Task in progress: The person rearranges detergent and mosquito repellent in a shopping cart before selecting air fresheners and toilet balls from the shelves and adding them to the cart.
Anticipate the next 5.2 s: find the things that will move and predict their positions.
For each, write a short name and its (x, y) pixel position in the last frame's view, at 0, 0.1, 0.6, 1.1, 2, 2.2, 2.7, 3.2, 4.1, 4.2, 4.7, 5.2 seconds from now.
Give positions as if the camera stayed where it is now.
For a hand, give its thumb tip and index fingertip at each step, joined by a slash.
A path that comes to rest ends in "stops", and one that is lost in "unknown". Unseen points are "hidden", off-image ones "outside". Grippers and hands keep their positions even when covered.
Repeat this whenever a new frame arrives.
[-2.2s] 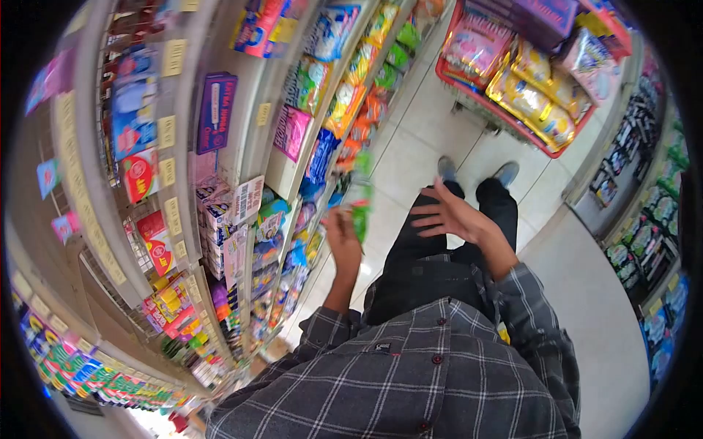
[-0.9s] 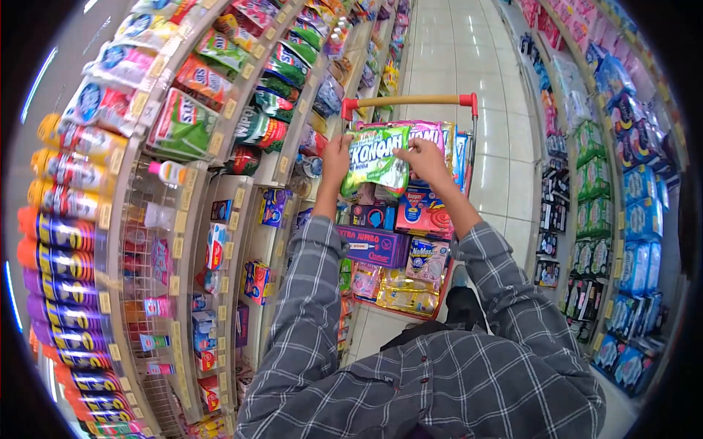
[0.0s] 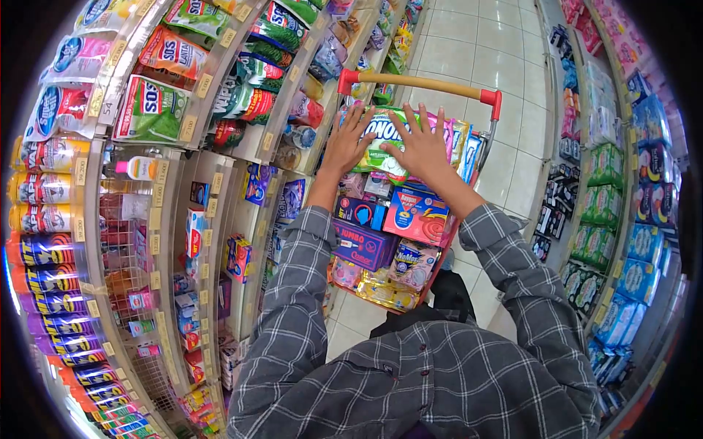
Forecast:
green Ekonomi detergent pouch: (384, 143) (383, 141) (391, 134) (408, 117) (433, 75) stops
red shopping cart: (398, 203) (398, 203) (398, 203) (398, 203) (398, 203) (398, 209) (403, 214) (395, 236) (378, 302) (377, 308) (375, 332) (367, 339)
left hand: (374, 135)/(372, 110) (373, 137)/(373, 114) (388, 154)/(376, 128) (387, 153)/(374, 128) (353, 325)/(356, 314) (364, 306)/(365, 296) (362, 308)/(361, 299) (361, 325)/(361, 313) (349, 360)/(350, 352) (350, 363)/(349, 357) (346, 376)/(340, 369) (338, 375)/(340, 371)
right hand: (386, 144)/(392, 113) (384, 144)/(386, 116) (404, 150)/(416, 123) (403, 158)/(415, 130) (405, 314)/(408, 310) (411, 309)/(410, 307) (411, 308)/(414, 305) (406, 326)/(410, 321) (390, 364)/(392, 360) (387, 368)/(391, 363) (388, 379)/(394, 373) (385, 386)/(393, 380)

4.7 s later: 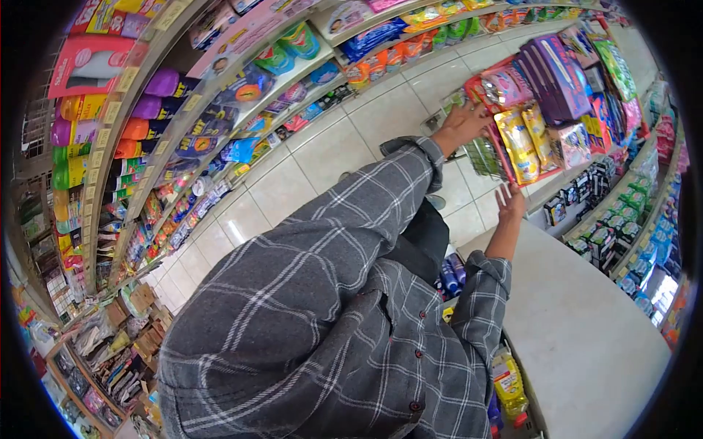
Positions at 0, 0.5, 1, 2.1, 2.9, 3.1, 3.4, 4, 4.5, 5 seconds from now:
red shopping cart: (554, 110) (548, 109) (536, 118) (465, 125) (422, 140) (427, 131) (424, 123) (420, 124) (426, 124) (426, 124)
left hand: (488, 136)/(492, 118) (458, 132)/(463, 129) (440, 139)/(446, 133) (353, 179)/(357, 170) (308, 83)/(320, 82) (333, 77)/(349, 90) (339, 86)/(345, 87) (304, 87)/(323, 86) (220, 143)/(235, 137) (198, 127)/(213, 116)
right hand: (514, 182)/(513, 182) (499, 194)/(505, 192) (471, 203)/(484, 203) (401, 231)/(417, 228) (438, 234)/(443, 226) (438, 220)/(436, 212) (440, 219)/(436, 211) (414, 187)/(434, 175) unknown

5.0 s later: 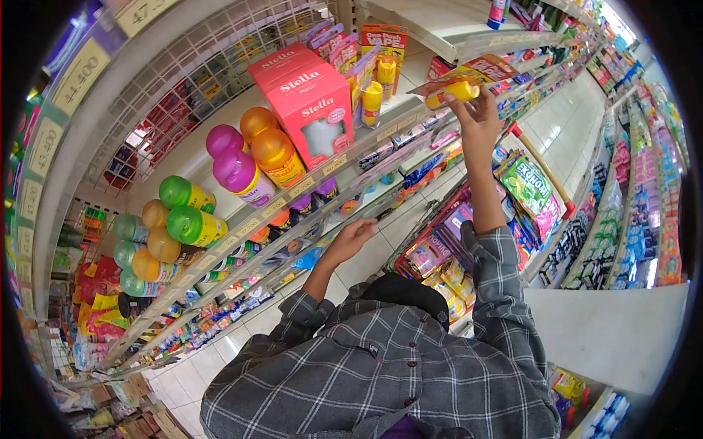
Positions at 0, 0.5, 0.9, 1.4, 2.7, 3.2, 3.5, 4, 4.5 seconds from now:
orange One Push Vape repellent pack: (464, 83) (481, 204) (500, 246) (518, 242) (516, 229) (511, 220) (510, 219) hidden hidden
orange One Push Vape repellent pack: (383, 57) (383, 57) (383, 57) (383, 57) (383, 57) (383, 57) (383, 57) (383, 57) (422, 43)
left hand: (374, 229)/(376, 223) (461, 241)/(465, 229) (475, 245)/(477, 243) (505, 225)/(501, 219) (498, 241)/(499, 227) (465, 249)/(471, 241) (437, 230)/(441, 223) (396, 225)/(400, 219) (368, 236)/(373, 229)
right hand: (450, 97)/(471, 83) (499, 208)/(490, 203) (519, 258)/(511, 256) (529, 264)/(526, 263) (512, 256)/(522, 244) (516, 234)/(522, 222) (516, 233)/(528, 224) (464, 105)/(472, 84) (455, 42)/(457, 38)

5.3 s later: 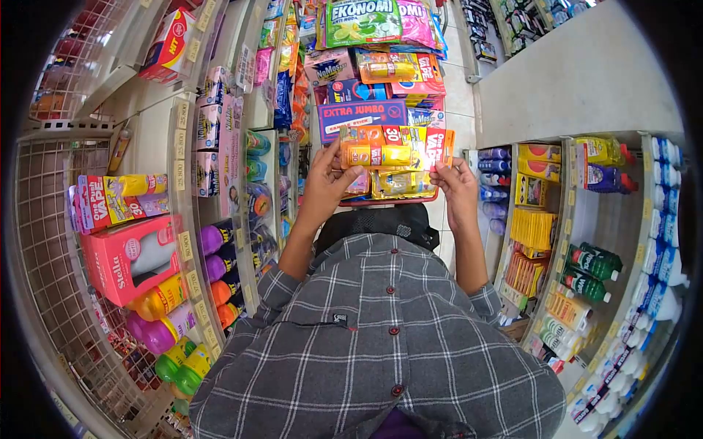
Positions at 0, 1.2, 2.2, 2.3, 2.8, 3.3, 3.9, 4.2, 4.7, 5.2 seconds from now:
orange One Push Vape repellent pack: (395, 148) (397, 87) (380, 85) stops
purple One Push Vape repellent pack: (130, 194) (130, 194) (130, 194) (130, 194) (130, 194) (140, 151) (390, 154) (404, 143) (385, 147) (397, 56)
left hand: (359, 169)/(343, 138) (360, 96)/(345, 84) (307, 144)/(304, 149) (296, 169)/(293, 180) (275, 221)/(281, 233) (276, 226)/(273, 217) (354, 173)/(331, 136) (381, 179)/(356, 128) (362, 179)/(342, 143) (374, 59)/(359, 41)
right hand: (440, 165)/(442, 159) (421, 102)/(434, 87) (402, 112)/(413, 94) (394, 107)/(397, 108) (107, 194)/(69, 198) (117, 112)/(109, 106) (450, 143)/(446, 138) (472, 134)/(463, 124) (419, 140)/(422, 116) (424, 65)/(432, 54)

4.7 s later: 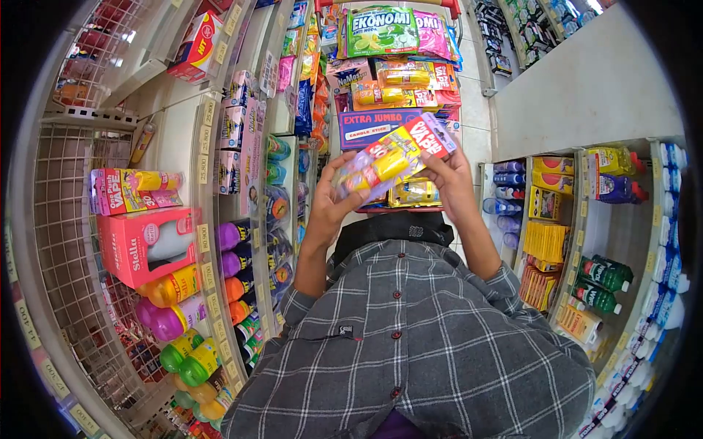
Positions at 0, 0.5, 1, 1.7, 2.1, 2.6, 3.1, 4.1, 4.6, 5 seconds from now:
purple One Push Vape repellent pack: (393, 160) (404, 71) (404, 59) (404, 75) (400, 79) (406, 76) (411, 70) stops
pink One Push Vape repellent pack: (141, 189) (141, 189) (141, 189) (141, 189) (141, 189) (141, 189) (141, 189) (167, 149) (389, 133) (385, 86)
left hand: (369, 192)/(351, 156) (384, 73)/(370, 55) (395, 57)/(376, 31) (384, 60)/(372, 56) (397, 73)/(390, 57) (396, 108)/(382, 87) (324, 189)/(323, 181) (280, 228)/(286, 215) (343, 123)/(346, 113) (362, 90)/(343, 67)
right hand: (426, 154)/(430, 129) (433, 78)/(441, 67) (459, 64)/(461, 62) (425, 80)/(423, 60) (423, 86)/(419, 67) (425, 94)/(421, 81) (365, 134)/(374, 135) (160, 85)/(149, 82) (440, 146)/(432, 126) (439, 99)/(416, 72)

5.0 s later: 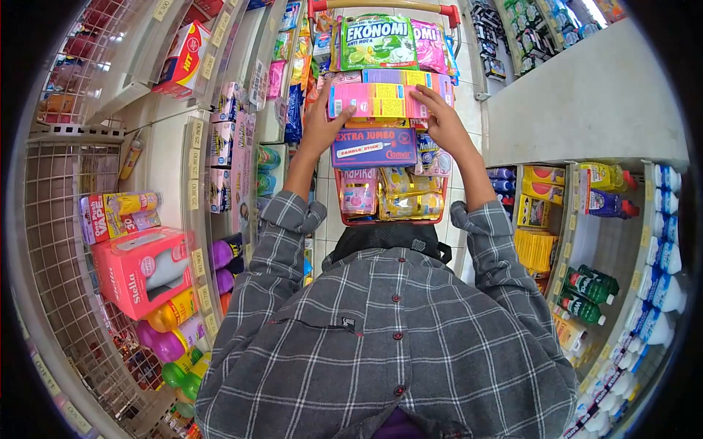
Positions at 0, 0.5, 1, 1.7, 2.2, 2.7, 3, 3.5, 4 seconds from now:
pink One Push Vape repellent pack: (379, 101) (394, 98) (356, 90) (349, 173) (331, 198) (400, 203) (422, 220) (415, 154) (392, 78)
left hand: (355, 109)/(335, 82) (373, 110)/(350, 79) (340, 118)/(316, 90) (325, 203)/(296, 170) (324, 235)/(281, 212) (405, 243)/(362, 213) (419, 246)/(396, 211) (380, 153)/(361, 125) (359, 126)/(356, 108)
right hand: (434, 118)/(412, 91) (437, 117)/(425, 89) (483, 181)/(492, 173) (396, 261)/(386, 258) (380, 282)/(369, 284) (405, 254)/(397, 253) (470, 191)/(452, 190) (427, 184)/(421, 147) (392, 104)/(401, 69)

